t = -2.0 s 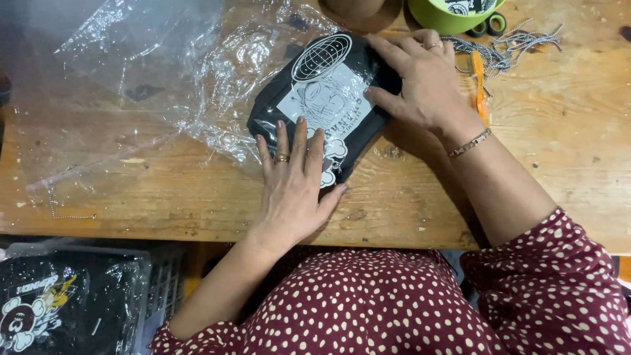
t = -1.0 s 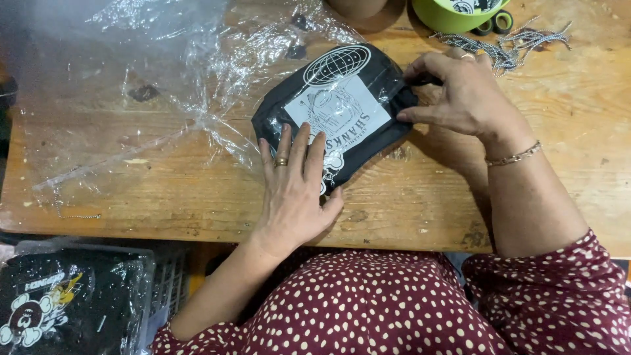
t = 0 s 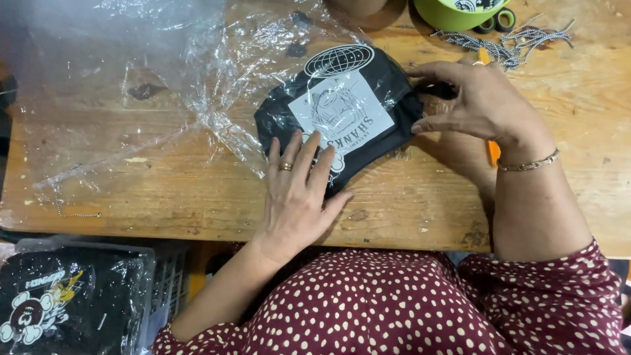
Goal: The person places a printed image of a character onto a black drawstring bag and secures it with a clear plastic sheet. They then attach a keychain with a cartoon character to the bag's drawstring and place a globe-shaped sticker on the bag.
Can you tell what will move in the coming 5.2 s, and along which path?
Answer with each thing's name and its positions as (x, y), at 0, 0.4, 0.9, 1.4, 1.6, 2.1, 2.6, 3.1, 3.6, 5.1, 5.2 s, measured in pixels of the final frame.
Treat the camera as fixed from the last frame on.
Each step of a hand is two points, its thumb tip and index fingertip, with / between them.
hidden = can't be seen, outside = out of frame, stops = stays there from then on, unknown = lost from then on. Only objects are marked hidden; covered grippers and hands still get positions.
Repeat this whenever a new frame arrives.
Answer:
black pouch with printed picture and skull tag: (339, 115) (338, 115) (339, 117) (337, 120) (338, 125) (343, 123) (341, 123) (342, 124) (342, 123) (347, 134) (348, 136)
clear plastic bag with globe print: (278, 84) (276, 83) (279, 79) (267, 69) (270, 67) (266, 53) (263, 54) (269, 56) (273, 54) (286, 62) (287, 61)
left hand: (354, 193)/(333, 149) (364, 183)/(342, 129) (363, 177)/(345, 139) (366, 158)/(341, 129) (341, 80)/(321, 45) (341, 76)/(317, 33) (337, 74)/(318, 46) (345, 74)/(328, 54) (348, 78)/(337, 65) (364, 88)/(333, 77) (366, 92)/(335, 64)
right hand: (414, 133)/(407, 73) (436, 109)/(422, 74) (431, 93)/(420, 65) (346, 82)/(337, 59) (344, 84)/(342, 68) (347, 85)/(344, 68) (347, 82)/(350, 65) (367, 60)/(369, 40) (359, 59)/(359, 34) (381, 63)/(371, 46) (379, 63)/(369, 47)

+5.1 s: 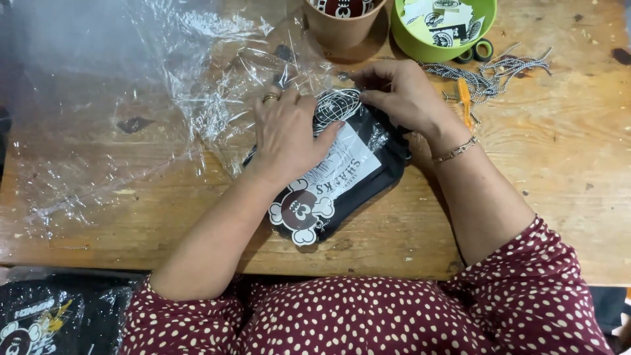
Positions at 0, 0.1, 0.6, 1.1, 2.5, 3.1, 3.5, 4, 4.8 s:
clear plastic bag with globe print: (268, 99) (270, 98) (273, 98) (274, 100) (278, 101) (279, 99) (278, 100) (267, 111) (264, 117)
left hand: (345, 122)/(315, 111) (346, 126)/(317, 99) (341, 123)/(315, 92) (327, 110)/(320, 110) (339, 123)/(318, 106) (329, 109)/(315, 98) (329, 104)/(316, 103) (334, 109)/(307, 86) (366, 170)/(339, 136)
right hand: (360, 98)/(351, 82) (359, 98)/(349, 82) (365, 102)/(352, 85) (365, 99)/(363, 98) (361, 85)/(367, 89) (367, 89)/(375, 96) (358, 103)/(365, 79) (372, 188)/(367, 172) (363, 133)/(369, 128)

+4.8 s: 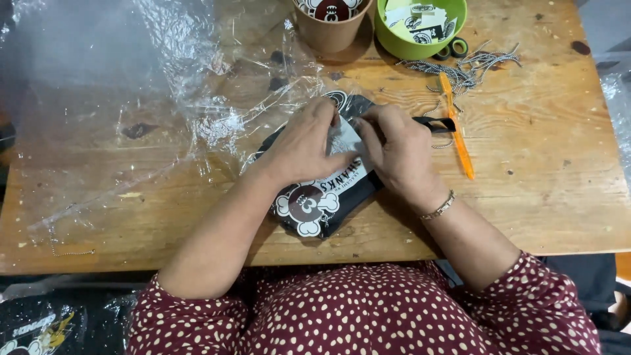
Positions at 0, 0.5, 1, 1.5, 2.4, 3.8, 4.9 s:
clear plastic bag with globe print: (266, 113) (268, 112) (268, 115) (273, 121) stops
left hand: (363, 156)/(336, 128) (335, 118)/(327, 119) (332, 114)/(325, 111) (337, 115)/(345, 114) (359, 141)/(357, 100) (381, 180)/(368, 124) (382, 176)/(379, 135)
right hand: (359, 123)/(364, 118) (337, 144)/(335, 120) (330, 147)/(335, 126) (338, 168)/(350, 150) (375, 166)/(369, 146) (363, 167)/(367, 154) (376, 177)/(388, 142)

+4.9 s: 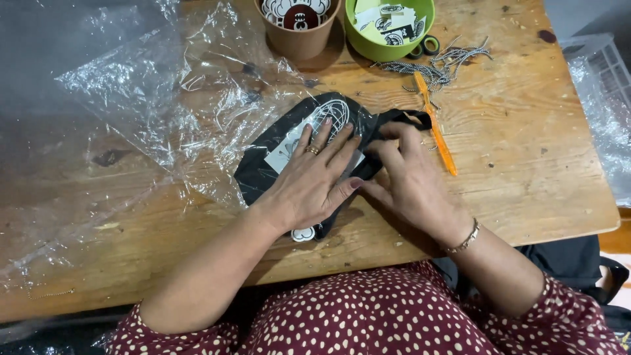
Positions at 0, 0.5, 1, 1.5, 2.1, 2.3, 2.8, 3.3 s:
black pouch with printed picture and skull tag: (309, 163) (295, 154) (294, 152) (287, 157) stops
left hand: (365, 184)/(358, 141) (367, 185)/(353, 142) (362, 194)/(355, 141) (361, 167)/(350, 106) (351, 159)/(352, 112) (356, 161)/(354, 115) (278, 99)/(263, 98) (290, 114)/(278, 103)
right hand: (360, 183)/(369, 147) (344, 177)/(340, 95) (370, 125)/(360, 92) (363, 119)/(352, 110) (372, 109)/(367, 96) (366, 111)/(354, 90) (330, 163)/(333, 162) (348, 163)/(329, 128)

